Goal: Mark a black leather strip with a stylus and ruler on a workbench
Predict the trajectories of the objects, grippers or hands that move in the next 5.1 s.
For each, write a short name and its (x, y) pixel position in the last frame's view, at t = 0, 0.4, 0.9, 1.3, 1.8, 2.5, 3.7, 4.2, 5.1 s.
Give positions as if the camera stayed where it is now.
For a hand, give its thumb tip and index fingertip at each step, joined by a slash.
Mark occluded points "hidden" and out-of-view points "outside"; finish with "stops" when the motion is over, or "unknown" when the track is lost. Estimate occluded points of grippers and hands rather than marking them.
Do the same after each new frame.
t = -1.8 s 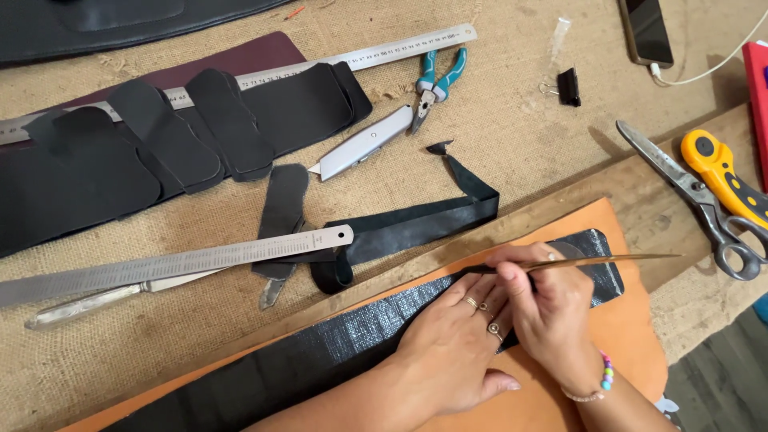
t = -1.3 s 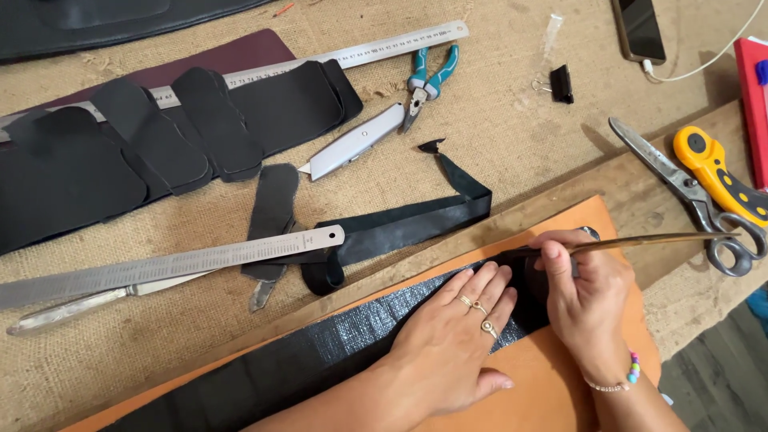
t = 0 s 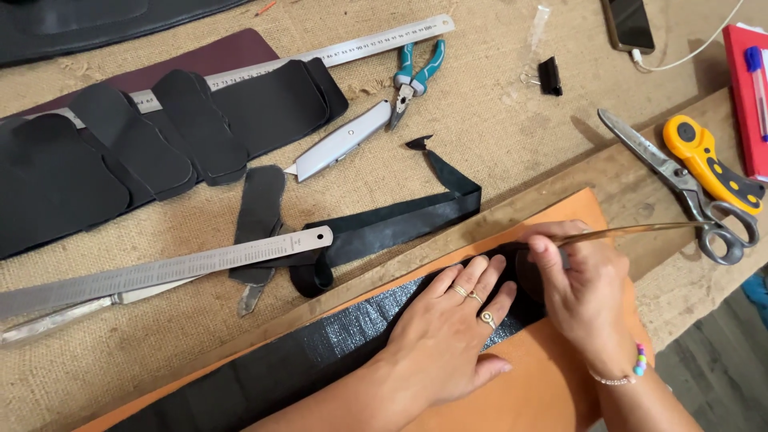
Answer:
gold feather-shaped stylus with black tip: (602, 234) (624, 262) (566, 282) (606, 267) (664, 245) (638, 239) (634, 238) (663, 224) (699, 217)
small round metal weight with center hole: (534, 272) (534, 272) (551, 269) (543, 269) (534, 269) (526, 269) (524, 267) (531, 259) (533, 258)
left hand: (510, 366)/(510, 283) (510, 363)/(510, 282) (509, 354)/(506, 278) (570, 314)/(568, 257) (592, 319)/(602, 269) (593, 321)/(600, 266) (593, 321)/(604, 269) (601, 312)/(609, 247) (597, 310)/(597, 255)
right hand: (535, 237)/(531, 254) (585, 237)/(574, 217) (521, 298)/(563, 247) (692, 270)/(675, 250) (608, 243)/(584, 238) (574, 246)/(553, 239) (566, 247)/(554, 240) (597, 227)/(586, 220) (630, 214)/(613, 214)

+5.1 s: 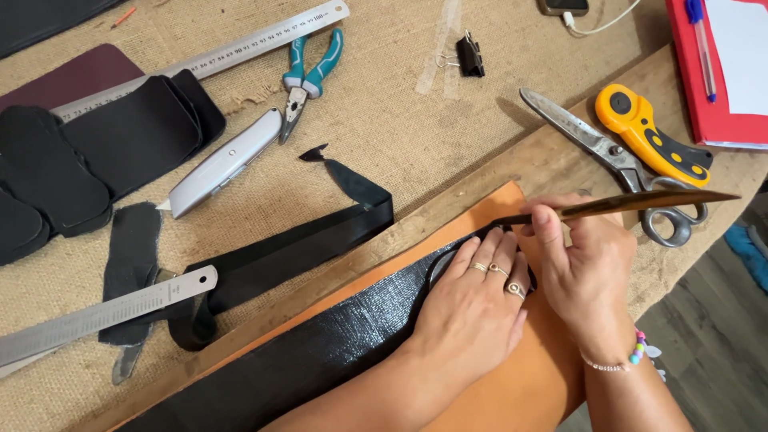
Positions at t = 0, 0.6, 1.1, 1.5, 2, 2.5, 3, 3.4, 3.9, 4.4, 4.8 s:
gold feather-shaped stylus with black tip: (614, 204) (615, 214) (620, 219) (626, 227) (622, 235) (622, 242) (628, 253) (631, 263) (643, 275) (677, 282) (646, 270)
left hand: (527, 313)/(523, 252) (508, 313)/(521, 258) (507, 318)/(517, 267) (503, 322)/(517, 276) (503, 324)/(516, 277) (504, 319)/(517, 271) (506, 319)/(521, 267) (509, 319)/(522, 268) (511, 304)/(522, 266) (510, 300)/(510, 287) (509, 299)/(523, 273)
right hand: (541, 207)/(529, 207) (545, 214)/(536, 211) (551, 215)/(537, 210) (559, 218)/(546, 217) (559, 225)/(542, 220) (558, 230)/(545, 226) (562, 239)/(545, 231) (564, 246)/(549, 235) (575, 255)/(561, 252) (591, 261)/(569, 258) (572, 249)/(553, 240)

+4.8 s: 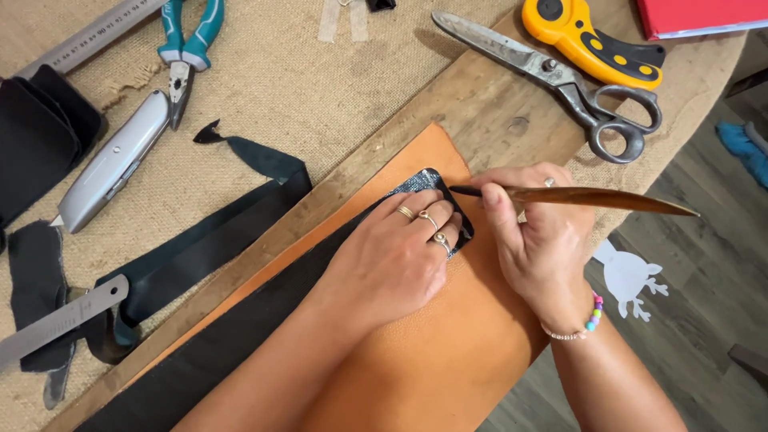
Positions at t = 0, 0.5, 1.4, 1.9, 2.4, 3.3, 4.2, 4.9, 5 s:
gold feather-shaped stylus with black tip: (574, 196) (574, 202) (608, 220) (607, 215) (598, 209) (595, 210) (592, 221) (586, 206) (584, 218)
left hand: (444, 251)/(457, 221) (439, 255)/(453, 225) (442, 251)/(456, 229) (437, 253)/(460, 232) (448, 244)/(454, 240) (452, 235)/(460, 233) (451, 229)/(447, 239) (445, 233)/(442, 240) (446, 235)/(440, 238)
right hand: (491, 186)/(478, 179) (492, 191)/(481, 186) (516, 207)/(503, 217) (535, 199)/(544, 195) (511, 213)/(506, 207) (509, 211)/(506, 211) (501, 224)/(503, 218) (499, 215)/(503, 216) (488, 224)/(489, 217)

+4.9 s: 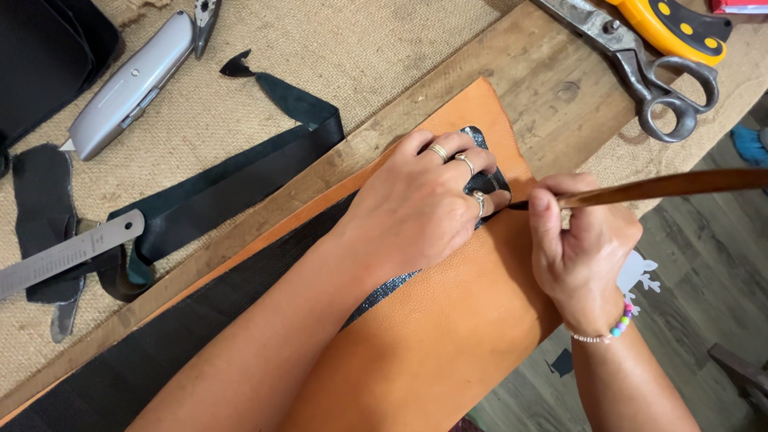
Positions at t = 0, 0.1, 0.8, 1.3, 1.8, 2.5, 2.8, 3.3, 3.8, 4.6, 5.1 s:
gold feather-shaped stylus with black tip: (642, 188) (638, 201) (612, 230) (610, 230) (683, 221) (614, 195) (596, 191) (596, 203) (594, 197) (580, 195) (520, 238)
left hand: (483, 205)/(475, 213) (483, 207)/(473, 211) (477, 209)/(494, 201) (474, 211)/(499, 198) (490, 202)/(511, 165) (412, 262)/(475, 196) (396, 261)/(475, 190) (391, 265)/(475, 192) (390, 271)/(475, 195) (409, 244)/(479, 200) (429, 228)/(481, 208)
right hand: (544, 191)/(543, 193) (531, 200)/(528, 194) (495, 226)/(491, 217) (493, 223)/(484, 222) (586, 210)/(562, 206) (522, 220)/(511, 212) (510, 219)/(505, 210) (506, 226)/(502, 213) (507, 220)/(503, 208) (495, 226)/(492, 207) (443, 262)/(445, 245)

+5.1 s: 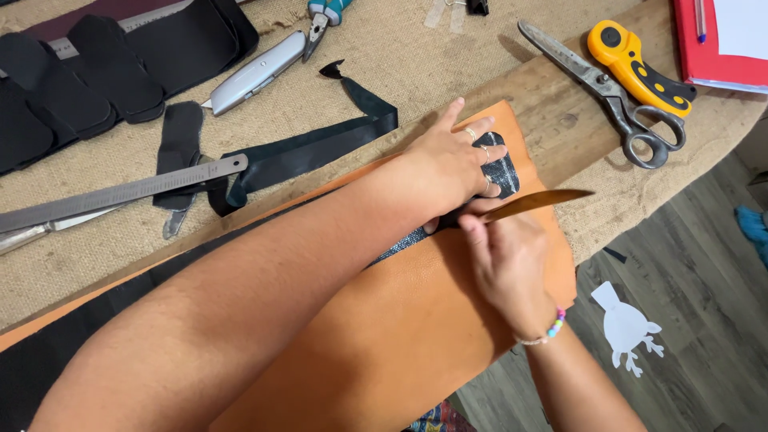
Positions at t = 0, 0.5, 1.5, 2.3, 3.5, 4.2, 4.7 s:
gold feather-shaped stylus with black tip: (523, 204) (555, 190) (477, 232) (449, 241) (402, 261) (472, 215) (383, 263)
left hand: (453, 205)/(495, 198) (428, 236)/(493, 197) (417, 242)/(418, 227) (425, 234)/(422, 226) (376, 248)/(410, 234) (345, 257)/(356, 238) (334, 263)/(354, 247)
right hand: (464, 217)/(466, 209) (487, 206)/(488, 198) (410, 249)/(417, 239) (388, 257)/(392, 248) (340, 277)/(346, 264) (405, 232)/(409, 234) (319, 281)/(324, 271)

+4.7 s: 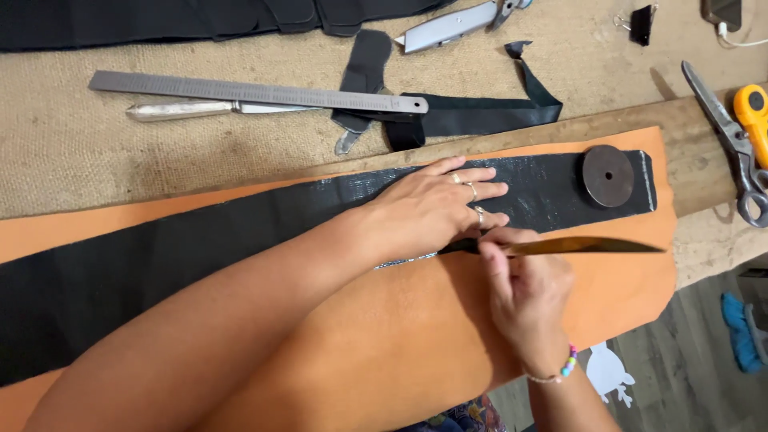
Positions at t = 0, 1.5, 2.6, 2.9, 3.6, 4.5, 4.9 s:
gold feather-shaped stylus with black tip: (564, 245) (580, 231) (563, 242) (535, 255) (507, 240) (496, 235) (479, 251)
left hand: (482, 233)/(499, 225) (456, 240)/(487, 228) (418, 246)/(456, 230) (399, 248)/(437, 237) (401, 241)/(438, 231) (386, 253)/(416, 236) (345, 264)/(379, 238)
right hand: (483, 245)/(485, 238) (504, 232)/(496, 236) (482, 242)/(475, 247) (447, 255)/(447, 257) (436, 239)/(434, 244) (419, 242)/(421, 245) (402, 255)/(406, 269)

